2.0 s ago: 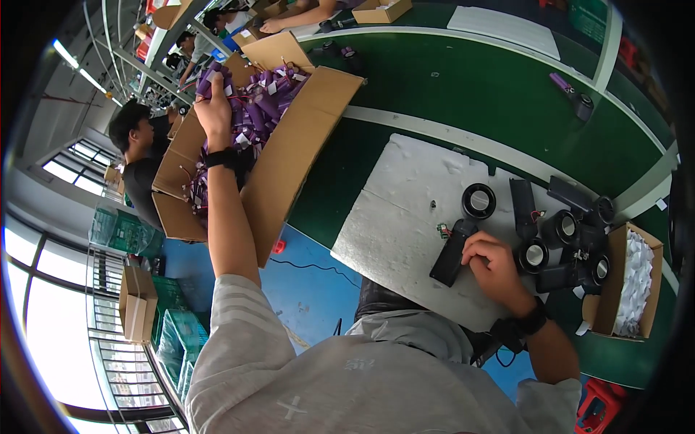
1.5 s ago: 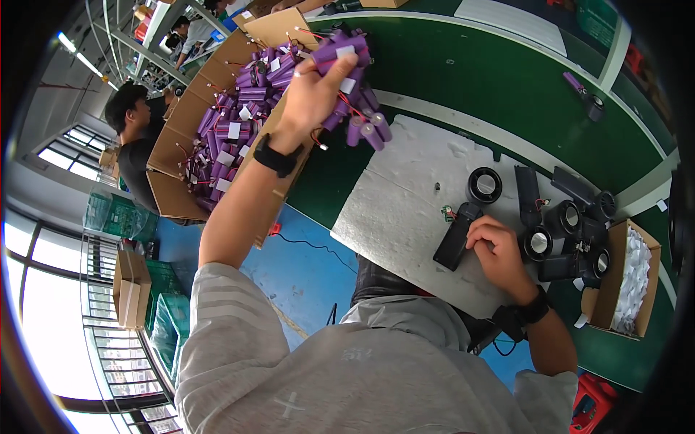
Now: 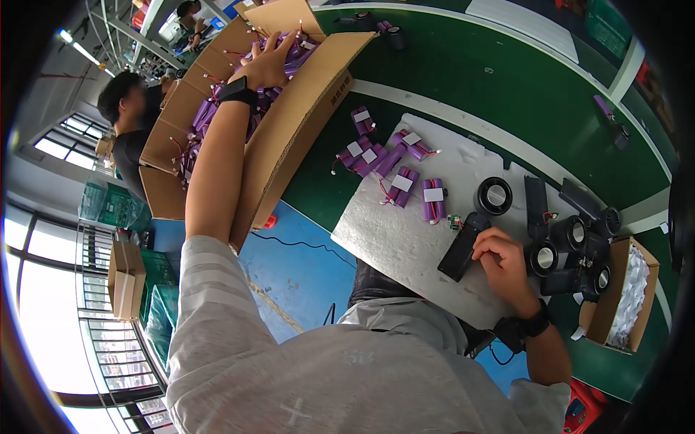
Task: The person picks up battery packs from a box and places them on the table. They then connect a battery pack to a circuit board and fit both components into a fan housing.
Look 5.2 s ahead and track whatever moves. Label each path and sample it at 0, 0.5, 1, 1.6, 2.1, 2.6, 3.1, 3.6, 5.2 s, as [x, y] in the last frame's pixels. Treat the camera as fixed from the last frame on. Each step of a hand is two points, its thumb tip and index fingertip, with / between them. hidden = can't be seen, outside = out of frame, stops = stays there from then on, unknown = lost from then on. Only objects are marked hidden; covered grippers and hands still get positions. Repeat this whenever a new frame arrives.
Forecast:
left hand: [279, 84]/[293, 32] [286, 75]/[308, 36] [291, 68]/[314, 42] [300, 66]/[303, 37] [303, 58]/[304, 28] [302, 59]/[307, 30] [304, 56]/[312, 34] [307, 52]/[321, 33] [283, 50]/[291, 38]

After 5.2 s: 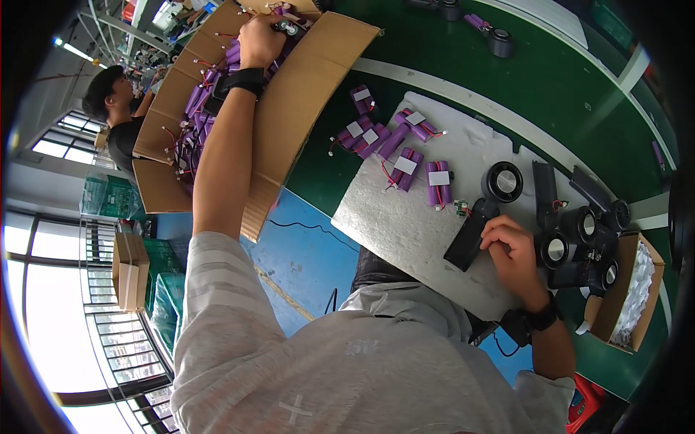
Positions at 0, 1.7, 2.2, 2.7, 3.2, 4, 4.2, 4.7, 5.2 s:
bunch of purple battery packs: [282, 29] [387, 114] [375, 117] [370, 121] stops
bunch of purple battery packs: hidden hidden hidden [258, 46] [275, 37] [271, 40] [270, 36] [269, 36] [264, 33]
left hand: [278, 29]/[286, 16] [389, 103]/[395, 101] [372, 108]/[373, 100] [268, 63]/[260, 29] [272, 58]/[284, 24] [269, 44]/[271, 23] [266, 42]/[268, 21] stops

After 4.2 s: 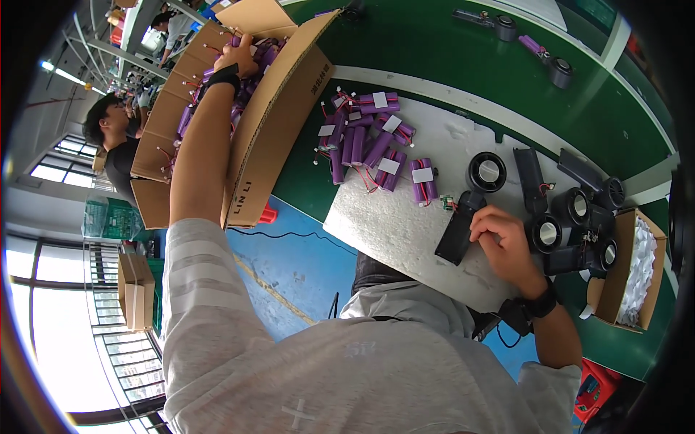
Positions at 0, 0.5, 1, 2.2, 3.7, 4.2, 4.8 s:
bunch of purple battery packs: [253, 53] [252, 52] [248, 50] [244, 49] [239, 45] [223, 25] outside
left hand: [250, 59]/[251, 38] [251, 59]/[252, 42] [247, 59]/[249, 42] [243, 56]/[242, 41] [234, 48]/[236, 38] [218, 31]/[214, 16] [248, 9]/outside

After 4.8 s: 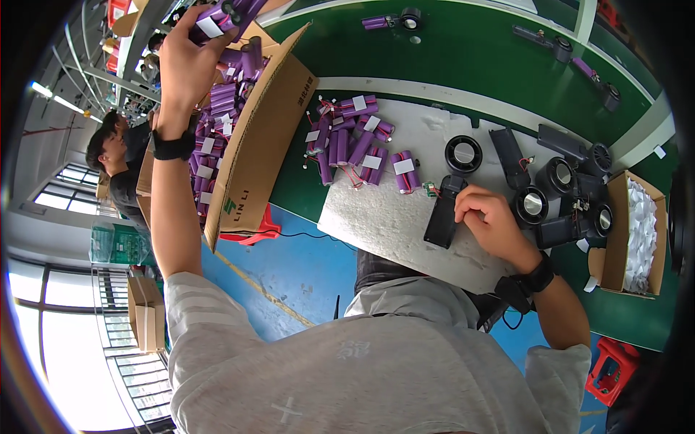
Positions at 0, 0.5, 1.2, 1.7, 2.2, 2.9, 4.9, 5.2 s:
black fan housing: [545, 41] [545, 41] [545, 41] [545, 41] [545, 41] [545, 41] [580, 67] [615, 99]
bunch of purple battery packs: [223, 20] [358, 118] [367, 127] stops
bunch of purple battery packs: hidden hidden hidden hidden [225, 82] [229, 81] [218, 96] [237, 75]
left hand: [230, 34]/[219, 15] [349, 137]/[367, 115] [364, 141]/[353, 120] [371, 140]/[345, 113] [242, 81]/[232, 57] [242, 97]/[235, 71] [217, 106]/[210, 89] [243, 82]/[234, 68]
right hand: [468, 214]/[463, 219] [469, 215]/[464, 219] [469, 215]/[463, 220] [468, 215]/[464, 219] [468, 215]/[463, 220] [456, 221]/[452, 220] [571, 57]/[574, 58] [606, 84]/[607, 80]

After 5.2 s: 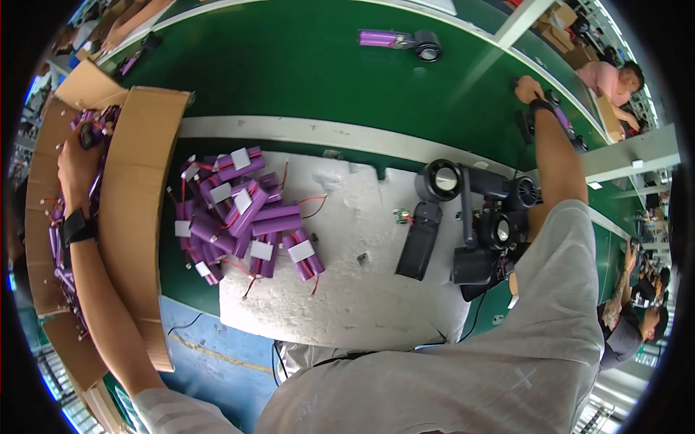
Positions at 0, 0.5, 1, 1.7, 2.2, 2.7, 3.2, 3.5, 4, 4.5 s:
black fan housing: [428, 217] [428, 217] [428, 217] [422, 227] [423, 205] [335, 120] [212, 131] [207, 135] stops
black fan housing: [526, 103] [531, 69] [492, 305] [367, 258] stops
bunch of purple battery packs: [90, 133] [98, 123] [96, 104] [97, 95] [92, 123] [172, 200] [262, 298] [177, 218] [181, 189] [170, 211]
small green circuit board: hidden hidden [456, 249] [342, 265] stops
left hand: [96, 143]/[87, 124] [106, 131]/[97, 111] [97, 121]/[87, 104] [99, 102]/[93, 77] [93, 110]/[89, 84] [176, 224]/[170, 163] [250, 310]/[253, 291] [182, 223]/[164, 203] [181, 199]/[163, 170] [169, 211]/[163, 187]
right hand: [514, 85]/[515, 81] [527, 44]/[533, 41] [526, 285]/[543, 246] [412, 249]/[416, 233] [413, 226]/[429, 179] [356, 125]/[349, 82] [242, 122]/[229, 102] [299, 138]/[284, 113] [412, 309]/[403, 273] [371, 267]/[380, 257]

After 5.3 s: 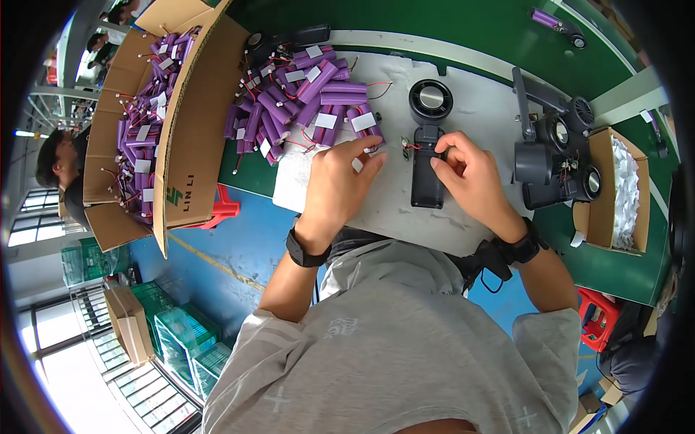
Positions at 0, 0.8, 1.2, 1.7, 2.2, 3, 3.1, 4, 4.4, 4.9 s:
purple battery pack: [366, 127] [478, 160] [453, 154] [453, 159] [449, 192] [437, 215] [448, 203] [470, 143] [475, 145] [457, 152]
small green circuit board: [406, 148] [406, 148] [409, 152] [404, 146] hidden hidden hidden [412, 142] [414, 131] [412, 131]
left hand: [378, 157]/[369, 142] [415, 158]/[413, 120] [393, 172]/[401, 146] [404, 159]/[411, 136] [509, 83]/[529, 89] [472, 57]/[483, 83] [441, 52]/[456, 75] [424, 160]/[418, 143] [429, 152]/[426, 136] [429, 144]/[429, 132]
right hand: [436, 161]/[443, 151] [450, 150]/[455, 136] [434, 149]/[430, 140] [432, 155]/[433, 146] [430, 221]/[418, 187] [407, 234]/[398, 194] [417, 213]/[404, 177] [445, 136]/[450, 142] [451, 127]/[452, 131] [439, 132]/[449, 130]

